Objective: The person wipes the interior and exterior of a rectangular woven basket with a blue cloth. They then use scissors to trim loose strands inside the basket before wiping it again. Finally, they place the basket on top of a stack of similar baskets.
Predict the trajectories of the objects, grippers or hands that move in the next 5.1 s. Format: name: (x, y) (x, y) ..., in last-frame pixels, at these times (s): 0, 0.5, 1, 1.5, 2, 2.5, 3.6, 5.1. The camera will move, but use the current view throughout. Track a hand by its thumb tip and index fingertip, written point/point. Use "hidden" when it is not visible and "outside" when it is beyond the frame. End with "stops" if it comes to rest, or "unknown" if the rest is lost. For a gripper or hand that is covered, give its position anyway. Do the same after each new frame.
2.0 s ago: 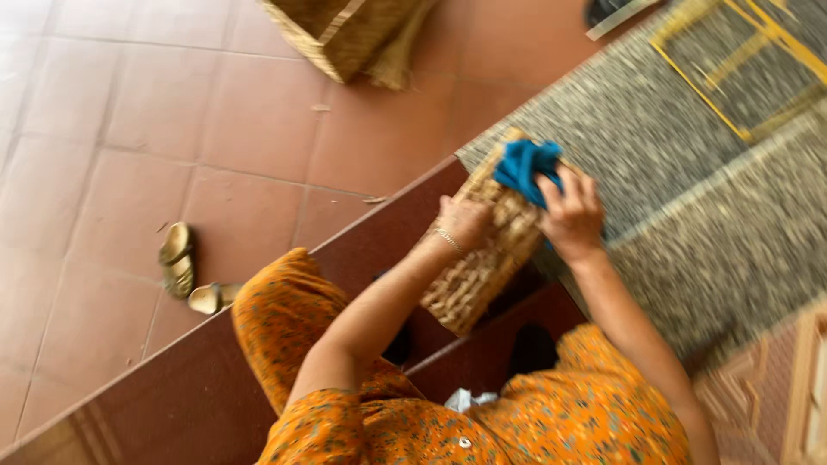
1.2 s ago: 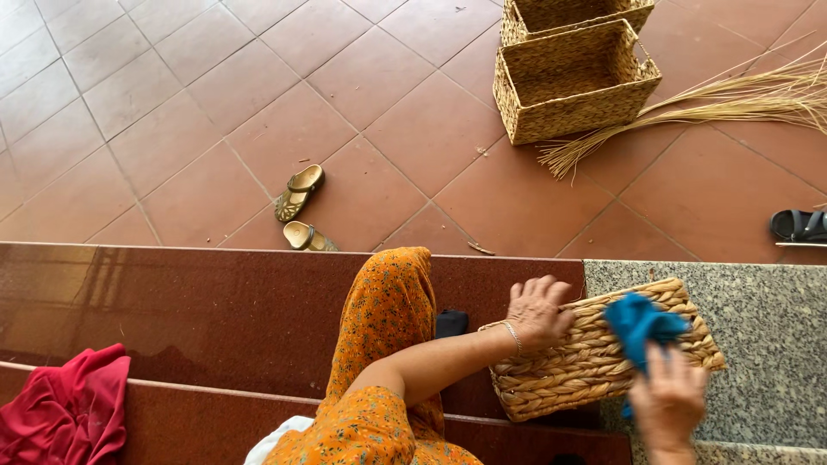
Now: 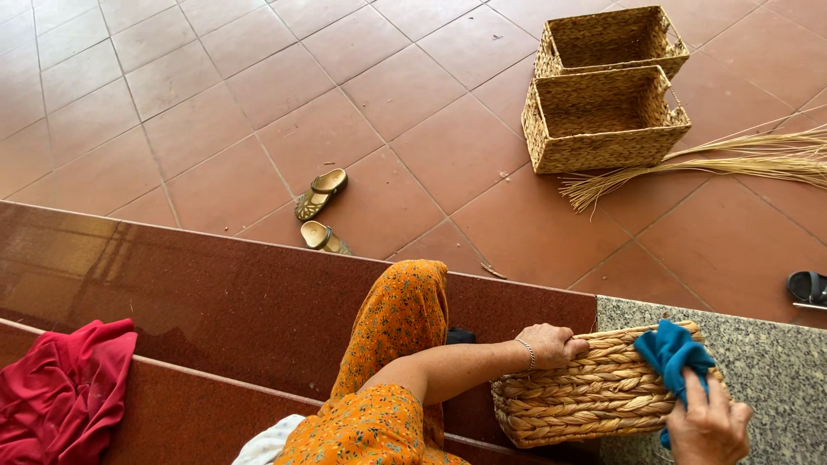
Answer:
rectangular woven basket: (605, 385) (618, 386) (598, 378) (637, 382) (607, 365) (587, 358) (631, 314) (623, 314)
blue cloth: (675, 357) (563, 393) (730, 389) (811, 420) (636, 373) (715, 374) (576, 335) (565, 333)
left hand: (587, 344)/(567, 348) (591, 338)/(577, 343) (602, 334)/(589, 336) (618, 345)/(601, 352) (607, 319)/(596, 319) (587, 322)/(585, 327) (559, 279)/(561, 286) (557, 279)/(564, 288)
right hand: (684, 396)/(683, 374) (590, 438)/(573, 401) (720, 392)/(744, 395) (774, 410)/(804, 415) (646, 423)/(670, 399) (708, 391)/(736, 395) (589, 371)/(593, 347) (574, 370)/(571, 344)

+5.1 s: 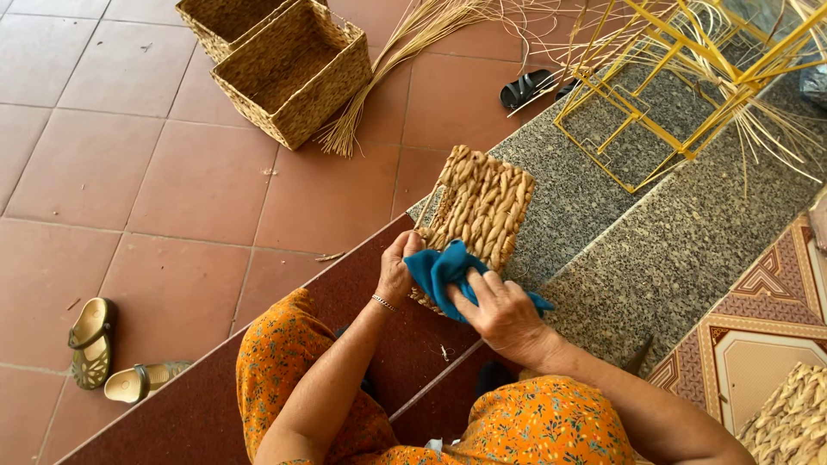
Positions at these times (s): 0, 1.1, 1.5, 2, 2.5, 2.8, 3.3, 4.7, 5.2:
rectangular woven basket: (476, 222) (468, 234) (478, 220) (480, 231) (478, 227) (467, 228) (473, 227) (413, 305) (419, 328)
blue cloth: (447, 274) (483, 161) (444, 263) (519, 142) (464, 240) (498, 161) (483, 202) (487, 252) (494, 274)
left hand: (416, 235)/(426, 237) (420, 236)/(429, 242) (406, 229)/(420, 258) (422, 242)/(433, 265) (414, 234)/(423, 252) (410, 233)/(419, 252) (411, 235)/(420, 239) (369, 241)/(380, 240) (397, 286)/(395, 262)
right hand: (474, 295)/(457, 278) (498, 175)/(498, 163) (469, 282)/(455, 263) (521, 156)/(518, 148) (491, 246)/(484, 237) (512, 182)/(506, 172) (502, 213)/(503, 207) (496, 275)/(501, 255) (498, 284)/(503, 268)

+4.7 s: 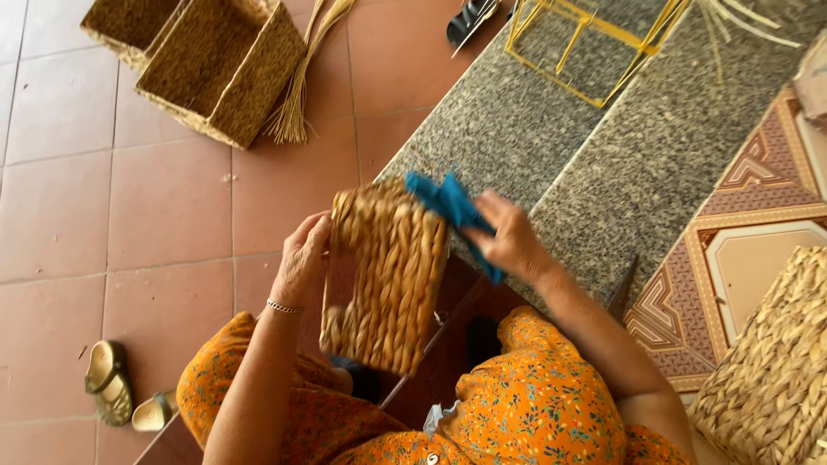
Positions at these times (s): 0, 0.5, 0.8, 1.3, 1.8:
rectangular woven basket: (385, 278) (393, 300) (418, 238) (413, 231) (423, 225)
blue cloth: (451, 209) (468, 230) (448, 199) (457, 147) (371, 246)
left hand: (325, 222)/(340, 218) (362, 263)/(355, 239) (345, 241)/(354, 250) (349, 239)/(355, 252) (341, 246)/(350, 249)
right hand: (464, 232)/(466, 210) (473, 240)/(476, 222) (458, 231)/(458, 205) (476, 169)/(462, 158) (410, 248)/(397, 243)

